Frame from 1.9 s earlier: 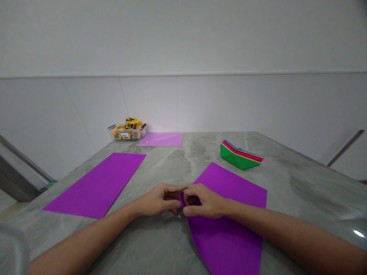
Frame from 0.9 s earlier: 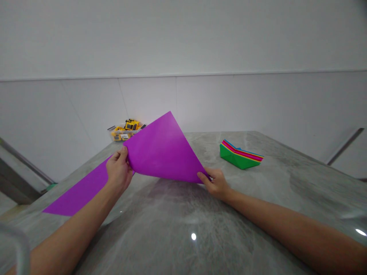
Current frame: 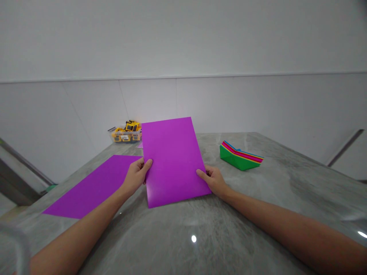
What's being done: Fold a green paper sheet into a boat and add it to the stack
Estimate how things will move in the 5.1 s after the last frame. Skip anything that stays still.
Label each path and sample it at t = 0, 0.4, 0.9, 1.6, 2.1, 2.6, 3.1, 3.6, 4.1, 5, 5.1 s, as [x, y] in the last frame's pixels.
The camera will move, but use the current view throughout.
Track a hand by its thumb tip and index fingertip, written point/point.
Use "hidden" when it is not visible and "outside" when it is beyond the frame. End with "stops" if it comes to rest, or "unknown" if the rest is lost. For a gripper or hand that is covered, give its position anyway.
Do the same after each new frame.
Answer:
purple paper sheet: [173, 161] [174, 186] [184, 180] [191, 194] [189, 198] [187, 195] [187, 196] [184, 195] [178, 191] [181, 190] [183, 190]
left hand: [155, 160]/[152, 168] [156, 166]/[155, 171] [159, 173]/[158, 164] [171, 225]/[186, 199] [167, 205]/[178, 193] [169, 208]/[178, 184] [166, 199]/[166, 195] [164, 195]/[168, 193] [168, 185]/[170, 166] [166, 177]/[166, 169] [164, 176]/[166, 173]
right hand: [197, 171]/[196, 175] [205, 160]/[202, 170] [211, 160]/[209, 160] [212, 176]/[206, 153] [193, 199]/[182, 188] [192, 200]/[185, 183] [190, 201]/[181, 183] [187, 198]/[180, 180] [182, 194]/[183, 170] [188, 182]/[183, 173] [189, 182]/[185, 173]

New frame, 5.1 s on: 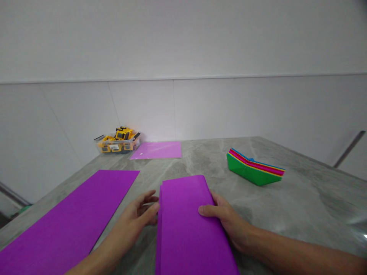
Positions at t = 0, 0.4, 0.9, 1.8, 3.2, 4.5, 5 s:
purple paper sheet: [189, 224] [191, 225] [193, 230] [189, 242] [190, 238] [215, 249] [213, 251]
left hand: [162, 203]/[164, 196] [165, 219]/[165, 233] [172, 221]/[162, 236] [158, 249]/[168, 233] [158, 250]/[176, 233] [174, 270]/outside [172, 269]/outside
right hand: [198, 213]/[189, 195] [200, 215]/[188, 196] [197, 215]/[197, 184] [209, 263]/[181, 240] outside [207, 237]/[190, 203] [203, 241]/[187, 205]

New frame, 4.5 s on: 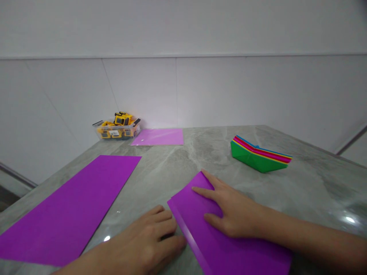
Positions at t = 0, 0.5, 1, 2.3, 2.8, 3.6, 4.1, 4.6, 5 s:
purple paper sheet: [218, 229] [215, 231] [216, 232] [215, 231] [214, 231] [213, 229] stops
left hand: [179, 247]/[187, 251] [177, 246]/[186, 251] [177, 246]/[188, 248] [176, 248]/[188, 248] [172, 240]/[184, 244] [163, 228]/[174, 233] [161, 227]/[175, 230] [155, 209]/[160, 215] [153, 211]/[160, 217]
right hand: [210, 219]/[193, 187] [206, 222]/[189, 189] [205, 226]/[188, 193] [204, 224]/[187, 193] [204, 224]/[187, 193] [203, 226]/[186, 194] stops

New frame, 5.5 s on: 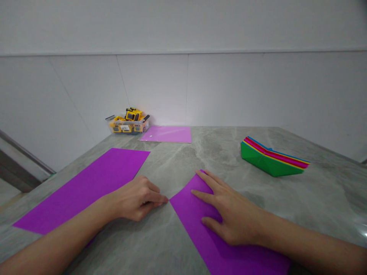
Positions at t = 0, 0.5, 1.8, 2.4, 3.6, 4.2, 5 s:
left hand: [160, 203]/[167, 208] [161, 202]/[168, 209] [161, 202]/[169, 208] [161, 203]/[168, 209] [159, 207]/[163, 219] [205, 256]/[180, 219] [210, 258]/[182, 226]

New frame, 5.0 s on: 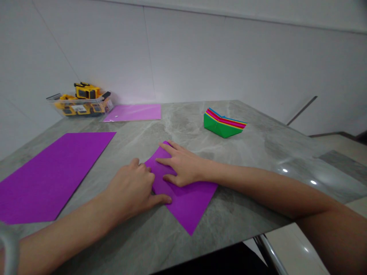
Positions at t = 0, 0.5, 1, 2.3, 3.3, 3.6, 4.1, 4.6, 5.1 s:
left hand: [170, 199]/[149, 186] [171, 198]/[150, 186] [171, 198]/[149, 188] [167, 203]/[152, 188] [163, 205]/[148, 187] [165, 207]/[148, 184] [173, 206]/[150, 188] stops
right hand: [165, 178]/[157, 162] [165, 178]/[157, 162] [180, 195]/[168, 157] [177, 196]/[167, 155] [177, 197]/[167, 156] [195, 209]/[178, 165] [196, 215]/[176, 171] [195, 217]/[174, 172] [189, 221]/[162, 198]

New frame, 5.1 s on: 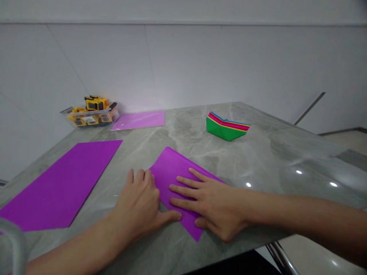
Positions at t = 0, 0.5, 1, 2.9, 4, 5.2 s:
purple paper sheet: [183, 188] [183, 189] [185, 190] [185, 191] [182, 187] [173, 163]
left hand: [183, 212]/[157, 188] [177, 200]/[172, 170] [181, 179]/[187, 163] [192, 161]/[203, 156] [182, 197]/[174, 165] [162, 159]/[166, 165]
right hand: [196, 228]/[169, 204] [197, 230]/[168, 203] [196, 229]/[169, 200] [188, 224]/[175, 179] [174, 180]/[170, 159] [190, 153]/[188, 161]

